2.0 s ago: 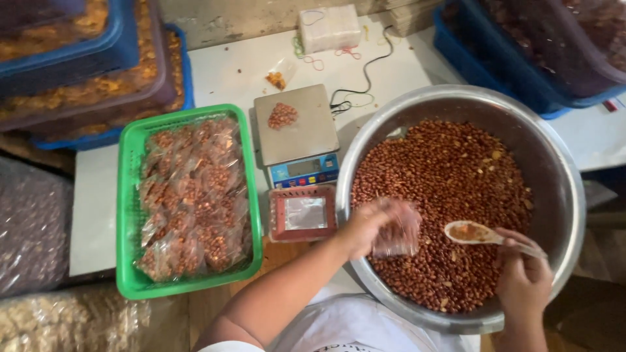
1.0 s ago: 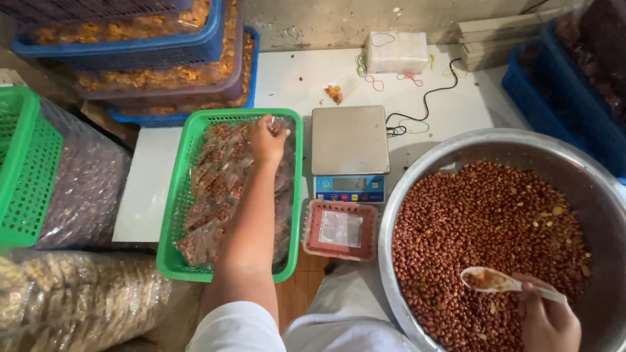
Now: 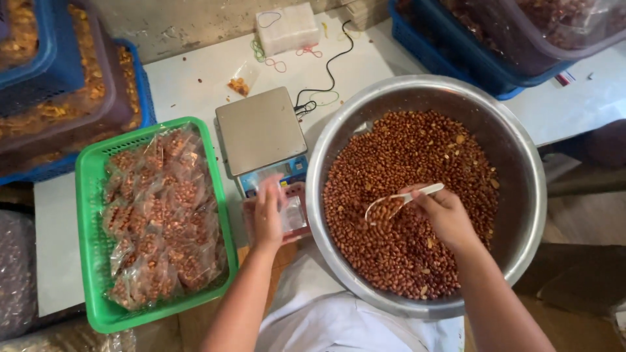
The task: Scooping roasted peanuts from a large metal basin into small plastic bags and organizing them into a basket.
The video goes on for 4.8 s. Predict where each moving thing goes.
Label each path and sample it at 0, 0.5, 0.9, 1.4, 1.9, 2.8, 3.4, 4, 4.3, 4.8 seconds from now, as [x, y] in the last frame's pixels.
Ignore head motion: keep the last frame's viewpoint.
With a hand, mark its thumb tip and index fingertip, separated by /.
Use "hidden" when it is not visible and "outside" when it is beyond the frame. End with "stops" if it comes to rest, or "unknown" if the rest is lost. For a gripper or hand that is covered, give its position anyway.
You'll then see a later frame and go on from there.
white plastic spoon: [396, 202] [420, 184] [399, 142] [395, 209] [394, 206] [412, 207] [422, 210] [436, 189] [411, 197] [446, 211]
small clear peanut bag: [268, 184] [377, 212] [370, 187] [268, 135] [260, 137] stops
small clear peanut bag: hidden hidden hidden hidden [288, 207] [348, 216] [364, 224] [373, 211] [382, 211] [251, 125]
left hand: [279, 187]/[287, 183] [385, 224]/[378, 214] [370, 189]/[372, 183] [283, 150]/[273, 124] [280, 196]/[279, 195] [351, 200]/[347, 201] [342, 199]/[353, 190] [380, 218]/[376, 218] [387, 229]/[385, 211] [268, 121]/[269, 117]
right hand: [413, 193]/[403, 195] [447, 183]/[431, 178] [418, 152]/[406, 148] [407, 202]/[401, 211] [416, 195]/[406, 195] [436, 203]/[427, 199] [445, 207]/[437, 204] [462, 187]/[446, 187] [435, 205]/[421, 197] [472, 215]/[463, 206]

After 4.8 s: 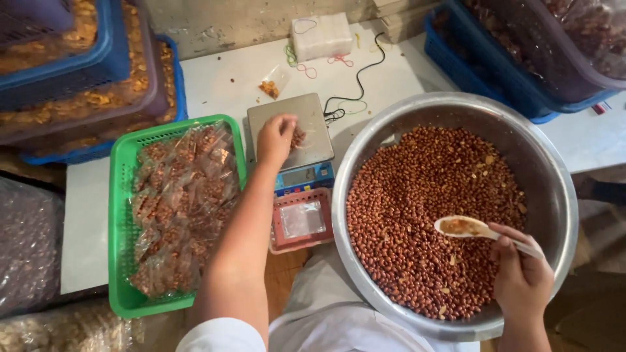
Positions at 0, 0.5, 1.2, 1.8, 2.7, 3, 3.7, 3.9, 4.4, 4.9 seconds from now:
white plastic spoon: [475, 230] [475, 232] [497, 245] [453, 255] [461, 255] [462, 258] [463, 257] [461, 257] [480, 239] [479, 237]
small clear peanut bag: [297, 138] [339, 163] [397, 220] [294, 158] [277, 141] [277, 141] [277, 141] [287, 149] [312, 169] [416, 260]
small clear peanut bag: [284, 127] [273, 123] [273, 123] [273, 123] [394, 219] [399, 227] [361, 170] [285, 119] [280, 122] [280, 122]
left hand: [300, 124]/[301, 121] [324, 153]/[330, 154] [391, 210]/[398, 208] [309, 156]/[315, 152] [391, 213]/[393, 196] [388, 203]/[401, 206] [358, 155]/[365, 163] [295, 113]/[298, 115] [298, 162]/[296, 157] [419, 279]/[430, 237]
right hand: [504, 237]/[494, 227] [506, 238]/[495, 230] [531, 252]/[520, 244] [468, 253]/[457, 250] [484, 256]/[472, 252] [486, 259]/[474, 253] [487, 259]/[475, 251] [485, 257]/[473, 251] [509, 245]/[498, 237] [513, 240]/[497, 232]

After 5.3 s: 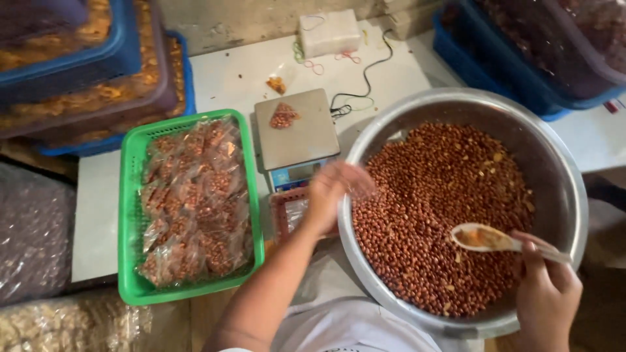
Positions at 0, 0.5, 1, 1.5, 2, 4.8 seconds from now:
white plastic spoon: [495, 241] [484, 238] [475, 237] [438, 239] [466, 229] [433, 265]
small clear peanut bag: [356, 182] [258, 104] hidden hidden hidden hidden
small clear peanut bag: [284, 116] [252, 104] hidden hidden hidden hidden
small clear peanut bag: hidden hidden hidden [310, 205] [357, 195] [284, 138]
left hand: [357, 174]/[368, 183] [254, 103]/[252, 95] [200, 122]/[187, 121] [309, 217]/[306, 201] [351, 189]/[363, 193] [306, 211]/[304, 201]

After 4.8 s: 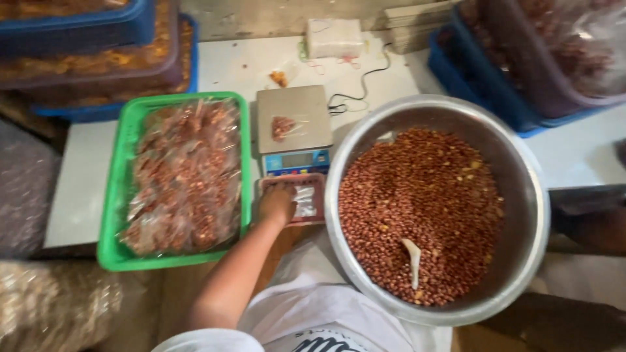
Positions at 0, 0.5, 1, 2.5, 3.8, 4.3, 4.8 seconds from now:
white plastic spoon: [414, 258] [414, 258] [414, 258] [470, 218] [427, 232] [462, 208] [464, 199]
small clear peanut bag: [287, 128] [287, 128] [287, 128] [406, 231] [288, 123] stops
small clear peanut bag: hidden hidden hidden hidden [293, 162] [398, 218] [405, 212]
left hand: [296, 203]/[295, 194] [297, 199]/[292, 193] [300, 155]/[290, 143] [403, 254]/[415, 219] [299, 165]/[308, 163] [392, 222]/[394, 224] [400, 224]/[404, 215]

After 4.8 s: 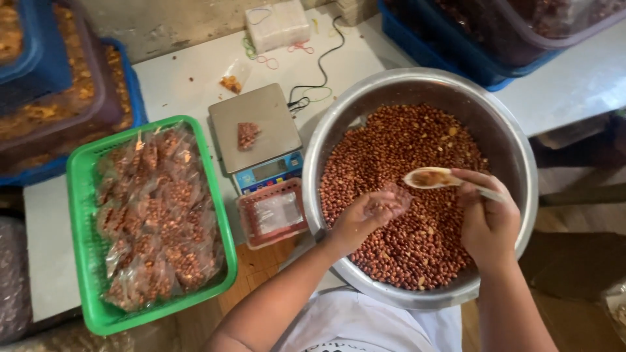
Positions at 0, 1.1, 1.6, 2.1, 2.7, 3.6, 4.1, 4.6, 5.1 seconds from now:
white plastic spoon: [444, 180] [445, 199] [453, 197] [453, 218] [454, 201] [449, 217] [457, 226] [465, 233] [471, 240]
small clear peanut bag: [248, 135] [330, 166] [386, 222] [265, 131] [241, 125] [237, 124] hidden hidden hidden
small clear peanut bag: [389, 202] [258, 131] [258, 131] [312, 167] [381, 211] [246, 131] hidden hidden hidden
single peanut: hidden hidden hidden hidden [280, 117] [280, 117] [280, 117] [280, 117] [311, 112]
left hand: [387, 214]/[389, 203] [334, 167]/[339, 165] [384, 224]/[390, 203] [271, 127]/[269, 121] [385, 223]/[393, 190] [263, 140]/[264, 128] [114, 132]/[105, 133] [201, 122]/[192, 110] [308, 121]/[311, 111]
right hand: [463, 191]/[448, 179] [473, 196]/[458, 192] [482, 191]/[467, 189] [479, 212]/[466, 209] [480, 203]/[468, 197] [473, 214]/[467, 206] unknown

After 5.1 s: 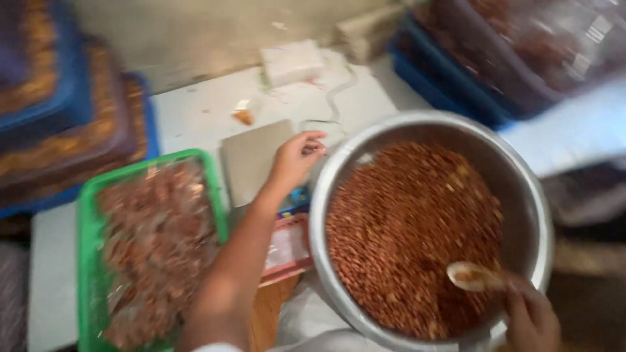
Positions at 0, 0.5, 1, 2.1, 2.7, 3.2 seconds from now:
white plastic spoon: [479, 279] [436, 269] [448, 259] [459, 222] [422, 256] [428, 249]
small clear peanut bag: hidden [287, 235] [291, 238] [400, 246] [268, 168] [268, 168]
left hand: [316, 154]/[320, 145] [286, 251]/[288, 243] [285, 253]/[281, 236] [403, 255]/[406, 234] [291, 205]/[287, 194] [273, 210]/[277, 207]
right hand: [513, 284]/[508, 276] [457, 264]/[451, 274] [469, 251]/[456, 254] [470, 239]/[459, 231] [442, 251]/[429, 252] [450, 244]/[436, 242]

